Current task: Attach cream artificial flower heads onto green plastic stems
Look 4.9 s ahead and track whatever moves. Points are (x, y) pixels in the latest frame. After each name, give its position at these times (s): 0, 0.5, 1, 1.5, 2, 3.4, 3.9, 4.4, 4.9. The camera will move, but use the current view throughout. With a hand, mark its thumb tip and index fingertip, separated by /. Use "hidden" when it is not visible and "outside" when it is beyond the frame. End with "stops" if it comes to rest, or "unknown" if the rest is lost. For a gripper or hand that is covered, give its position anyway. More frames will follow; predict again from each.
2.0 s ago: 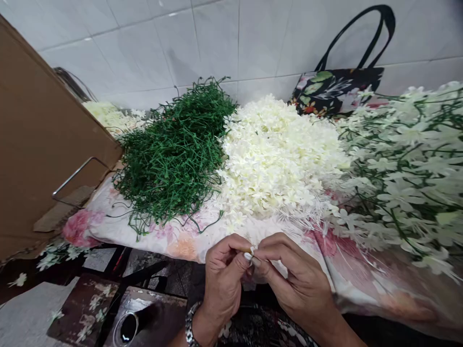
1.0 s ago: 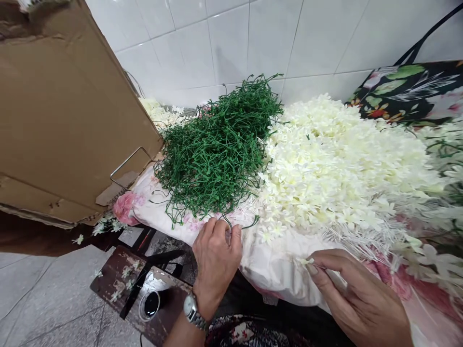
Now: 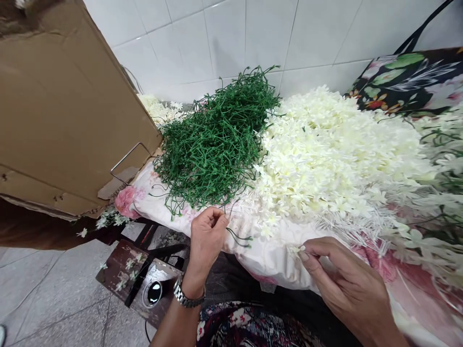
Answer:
cream flower head: (297, 250) (297, 249) (308, 243) (331, 242) hidden hidden hidden (334, 248) (334, 248)
branched green plastic stem: (233, 233) (232, 229) (240, 241) (257, 249) (266, 256) (306, 306) (315, 314) (286, 300) (295, 288)
left hand: (229, 217)/(225, 222) (230, 211)/(223, 218) (243, 221)/(236, 226) (258, 226)/(250, 233) (270, 230)/(263, 240) (303, 293)/(314, 306) (304, 296)/(318, 305) (317, 286)/(310, 280) (312, 292)/(302, 284)
right hand: (308, 251)/(306, 258) (309, 250)/(306, 257) (312, 246)/(307, 249) (326, 245)/(321, 228) (335, 244)/(325, 237) unknown

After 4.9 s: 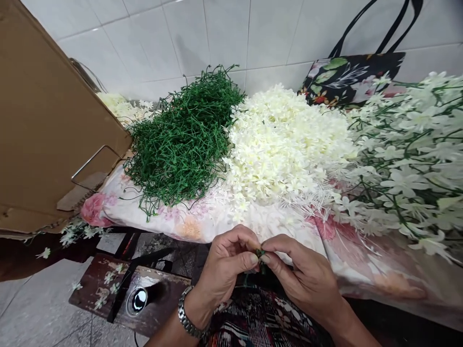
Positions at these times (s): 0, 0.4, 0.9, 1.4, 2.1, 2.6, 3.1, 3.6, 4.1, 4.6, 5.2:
cream flower head: (291, 221) (291, 221) (291, 221) (291, 221) (291, 221) (291, 221) (291, 221) (291, 221) (290, 218) (288, 223) (276, 233)
branched green plastic stem: (260, 260) (256, 271) (256, 256) (254, 256) (266, 276) (271, 252) (259, 248) (257, 255) (265, 234) (277, 231) (265, 239)
thin green plastic stem: hidden hidden hidden hidden (230, 243) (214, 213) (214, 217) stops
left hand: (266, 258)/(262, 255) (260, 257)/(258, 260) (247, 253)/(256, 260) (242, 255)/(254, 266) (229, 239)/(235, 246) (203, 213)/(213, 204) (246, 243)/(249, 255) (243, 248)/(260, 253) (263, 233)/(272, 237) (269, 227)/(279, 231) (258, 233)/(269, 244)
right hand: (267, 251)/(264, 255) (260, 257)/(260, 260) (262, 253)/(260, 261) (260, 257)/(258, 270) (267, 271)/(261, 287) (273, 257)/(261, 248) (267, 256)/(258, 250) (265, 263)/(261, 266) (298, 222)/(288, 216) (301, 224)/(293, 227) (291, 237)/(280, 233)

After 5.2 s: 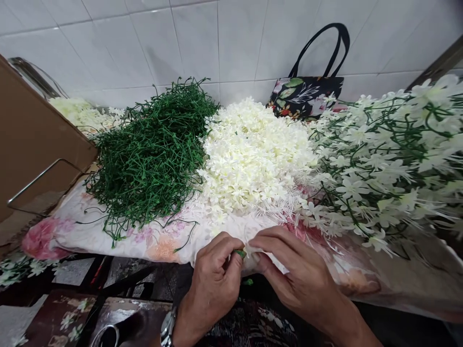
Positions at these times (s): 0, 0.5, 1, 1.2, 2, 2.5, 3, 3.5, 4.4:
cream flower head: (250, 250) (254, 259) (251, 268) (251, 268) (248, 268) (249, 266) (249, 266) (244, 264) (243, 268)
branched green plastic stem: (241, 255) (240, 258) (243, 267) (245, 267) (245, 269) (245, 268) (245, 269) (238, 266) (239, 271)
left hand: (234, 250)/(245, 261) (240, 257)/(250, 259) (237, 266)/(250, 266) (236, 267)/(249, 273) (237, 270)/(241, 292) (239, 266)/(246, 289) (237, 267)/(247, 289) (239, 263)/(241, 279) (235, 271)/(241, 277)
right hand: (264, 253)/(253, 250) (262, 256)/(258, 264) (261, 265)/(256, 273) (260, 266)/(254, 273) (257, 268)/(251, 274) (257, 267)/(251, 270) (255, 266)/(250, 271) (249, 263)/(246, 267) (249, 266)/(246, 276)

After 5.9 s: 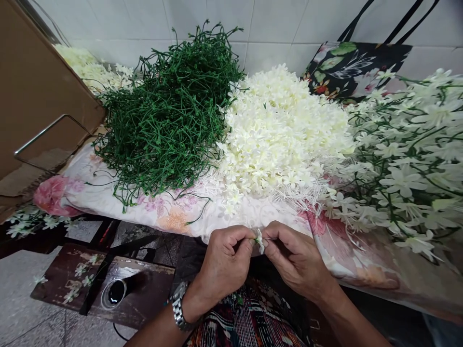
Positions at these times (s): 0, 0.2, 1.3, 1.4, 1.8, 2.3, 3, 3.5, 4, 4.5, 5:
left hand: (251, 239)/(261, 254) (250, 238)/(258, 254) (250, 238)/(257, 254) (250, 237)/(257, 254) (249, 236)/(258, 255) (248, 236)/(256, 252) (251, 241)/(252, 254) (250, 244)/(254, 260) (246, 240)/(252, 258) (247, 239)/(255, 252) (245, 245)/(258, 256)
right hand: (265, 240)/(263, 246) (265, 238)/(264, 246) (266, 240)/(260, 246) (265, 240)/(260, 246) (267, 240)/(260, 246) (265, 238)/(261, 243) (273, 247)/(269, 243) (267, 246)/(258, 251) (265, 242)/(257, 248) (265, 243)/(262, 246) (267, 245)/(265, 253)

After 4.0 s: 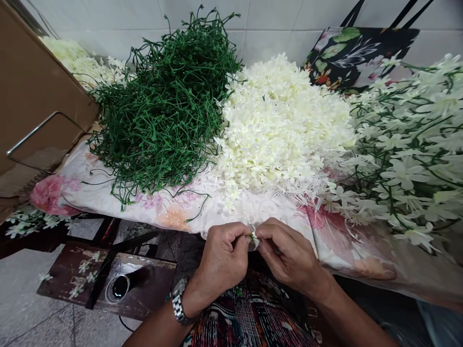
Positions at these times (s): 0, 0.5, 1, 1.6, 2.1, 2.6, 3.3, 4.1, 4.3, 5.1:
cream flower head: (254, 237) (255, 238) (258, 242) (255, 238) (256, 238) (234, 231) (258, 237) (222, 212) (210, 224) (187, 230)
branched green plastic stem: (250, 237) (249, 239) (252, 242) (252, 239) (253, 240) (224, 283) (252, 237) (227, 242) (233, 241) (204, 215)
left hand: (245, 237)/(251, 254) (245, 235)/(254, 248) (244, 241)/(257, 252) (241, 237)/(252, 257) (244, 236)/(254, 254) (229, 229)/(240, 230) (242, 236)/(256, 241) (218, 213)/(212, 210) (223, 229)/(219, 229) (215, 211)/(211, 218)
right hand: (264, 238)/(256, 244) (264, 238)/(260, 243) (266, 241)/(263, 249) (263, 238)/(260, 244) (262, 236)/(258, 241) (270, 261)/(263, 257) (268, 238)/(265, 245) (247, 254)/(238, 246) (254, 243)/(243, 247) (237, 206)/(235, 218)

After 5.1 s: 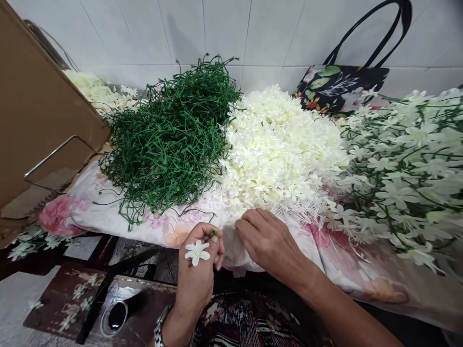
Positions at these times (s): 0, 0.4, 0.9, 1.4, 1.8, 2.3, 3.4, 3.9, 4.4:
cream flower head: (197, 252) (226, 238) (237, 243) (231, 246) (235, 242) (237, 244) (255, 249) (252, 246) (254, 250)
branched green plastic stem: (213, 236) (240, 244) (238, 252) (234, 250) (240, 240) (241, 238) (260, 244) (260, 245) (263, 249)
cream flower head: hidden (250, 243) (266, 250) (258, 245) (261, 242) (262, 243) (282, 256) stops
white plastic stamen: hidden hidden hidden hidden (299, 218) (293, 218) (301, 221) (303, 224) (297, 234)
left hand: (223, 232)/(220, 239) (255, 238)/(243, 243) (262, 240)/(254, 248) (250, 237)/(248, 244) (253, 236)/(253, 242) (254, 238)/(254, 245) (277, 249)/(279, 258) (274, 245)/(276, 251) (276, 250)/(279, 257)
right hand: (243, 225)/(242, 238) (263, 256)/(255, 252) (288, 254)/(278, 249) (297, 220)/(292, 228) (309, 220)/(302, 221) (304, 222)/(294, 219) (313, 228)/(301, 225) (318, 232)/(302, 227) (314, 240)/(297, 239)

